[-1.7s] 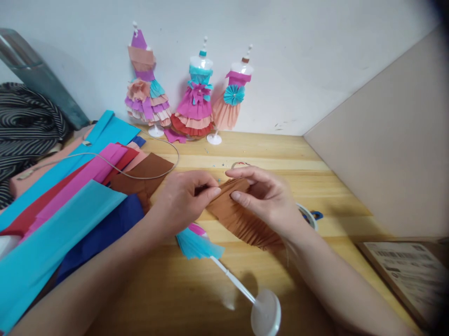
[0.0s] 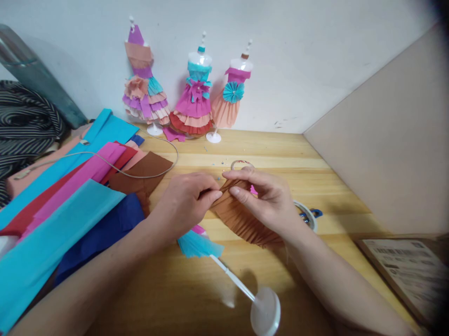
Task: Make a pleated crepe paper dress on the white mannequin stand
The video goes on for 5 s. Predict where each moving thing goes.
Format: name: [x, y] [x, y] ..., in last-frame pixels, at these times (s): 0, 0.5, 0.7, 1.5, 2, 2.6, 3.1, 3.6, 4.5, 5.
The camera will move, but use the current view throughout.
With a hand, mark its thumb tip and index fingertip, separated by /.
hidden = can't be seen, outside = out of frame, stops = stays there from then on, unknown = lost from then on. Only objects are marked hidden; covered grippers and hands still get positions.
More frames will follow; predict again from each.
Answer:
pleated brown crepe paper strip: [243, 219] [242, 220] [241, 220] [243, 219] [244, 219] [235, 213] [235, 213] [234, 214] stops
left hand: [216, 191]/[218, 199] [220, 195]/[218, 205] [219, 184]/[211, 207] [216, 191]/[215, 200] [228, 191]/[227, 189] [231, 191]/[234, 184] [227, 188]/[232, 182] [228, 186]/[231, 181] [232, 192]/[232, 191] [227, 188]/[227, 193]
right hand: [232, 188]/[221, 177] [231, 188]/[227, 188] [232, 187]/[230, 189] [233, 191]/[226, 175] [232, 189]/[232, 195] [232, 183]/[233, 184] [229, 184]/[231, 186] [225, 188]/[224, 187] [227, 186]/[225, 191] [225, 191]/[221, 190]

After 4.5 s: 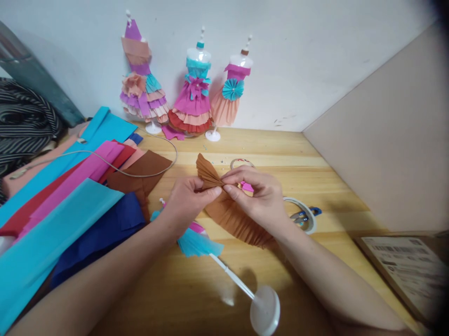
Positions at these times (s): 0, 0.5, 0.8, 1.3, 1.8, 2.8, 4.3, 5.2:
left hand: [231, 191]/[231, 190] [226, 186]/[227, 192] [225, 191]/[229, 193] [224, 191]/[224, 198] [228, 194]/[228, 197] [231, 188]/[230, 182] [220, 177]/[224, 172] [216, 185]/[214, 191]
right hand: [226, 185]/[224, 189] [224, 189]/[220, 188] [224, 187]/[222, 186] [223, 186]/[221, 186] [230, 181]/[227, 185] [227, 185]/[224, 189] [226, 188]/[224, 193] [228, 196]/[219, 183]

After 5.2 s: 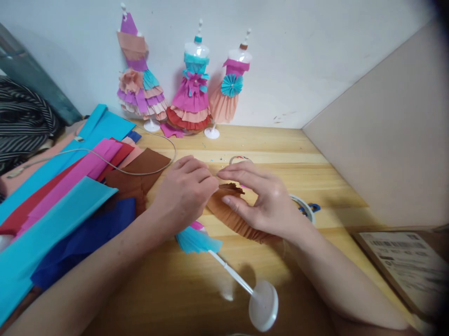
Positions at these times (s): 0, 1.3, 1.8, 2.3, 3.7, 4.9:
left hand: [214, 182]/[212, 188] [228, 194]/[218, 203] [225, 191]/[209, 205] [225, 192]/[212, 205] [228, 191]/[226, 200] unknown
right hand: [227, 192]/[218, 180] [232, 180]/[233, 189] [227, 185]/[228, 192] [228, 187]/[229, 194] [228, 185]/[228, 192] [230, 184]/[230, 189]

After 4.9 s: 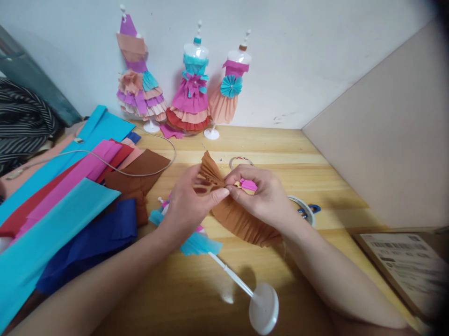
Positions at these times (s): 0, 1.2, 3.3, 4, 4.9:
pleated brown crepe paper strip: [239, 217] [232, 216] [242, 239] [240, 223] [241, 211]
right hand: [230, 186]/[230, 191] [217, 183]/[214, 188] [215, 205]/[220, 206] [212, 188]/[212, 191] [239, 195]/[236, 195]

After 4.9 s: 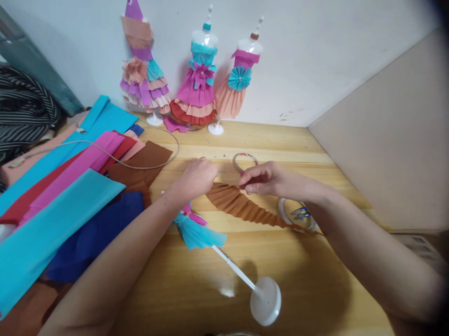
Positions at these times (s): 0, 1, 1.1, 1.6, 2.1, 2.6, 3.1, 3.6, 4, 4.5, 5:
pleated brown crepe paper strip: [245, 206] [261, 220] [262, 218] [249, 202] [252, 208] [244, 217] [249, 234] stops
white tape roll: [298, 214] [312, 229] [321, 224] [329, 203] [332, 213] [336, 216] stops
small blue scissors: [304, 213] hidden hidden [319, 191] [328, 198] stops
right hand: [244, 190]/[240, 190] [293, 218]/[290, 221] [303, 213]/[301, 216] [322, 211]/[318, 211] [319, 211]/[313, 207] [282, 253]/[267, 249] [231, 193]/[224, 187] [223, 182]/[220, 186] [224, 182]/[222, 186] [226, 182]/[224, 187] [226, 185]/[224, 189]

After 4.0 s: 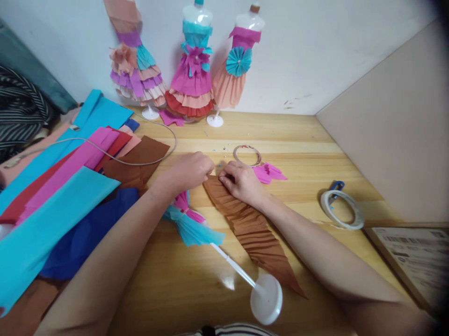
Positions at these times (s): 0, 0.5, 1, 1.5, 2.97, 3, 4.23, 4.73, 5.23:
pleated brown crepe paper strip: [249, 230] [249, 230] [251, 231] [252, 231] [248, 235] [248, 235] [249, 233] [234, 211] [235, 212]
left hand: [205, 174]/[205, 176] [204, 172]/[205, 178] [210, 177]/[209, 183] [213, 177]/[208, 183] [209, 177]/[206, 185] [209, 177]/[206, 185] [214, 177]/[210, 183] unknown
right hand: [222, 176]/[221, 181] [225, 177]/[223, 182] [225, 179]/[223, 183] [226, 184]/[222, 186] [224, 187]/[223, 187] [223, 188]/[222, 187] [221, 185]/[220, 189] [236, 164]/[237, 168] [234, 164]/[236, 168]

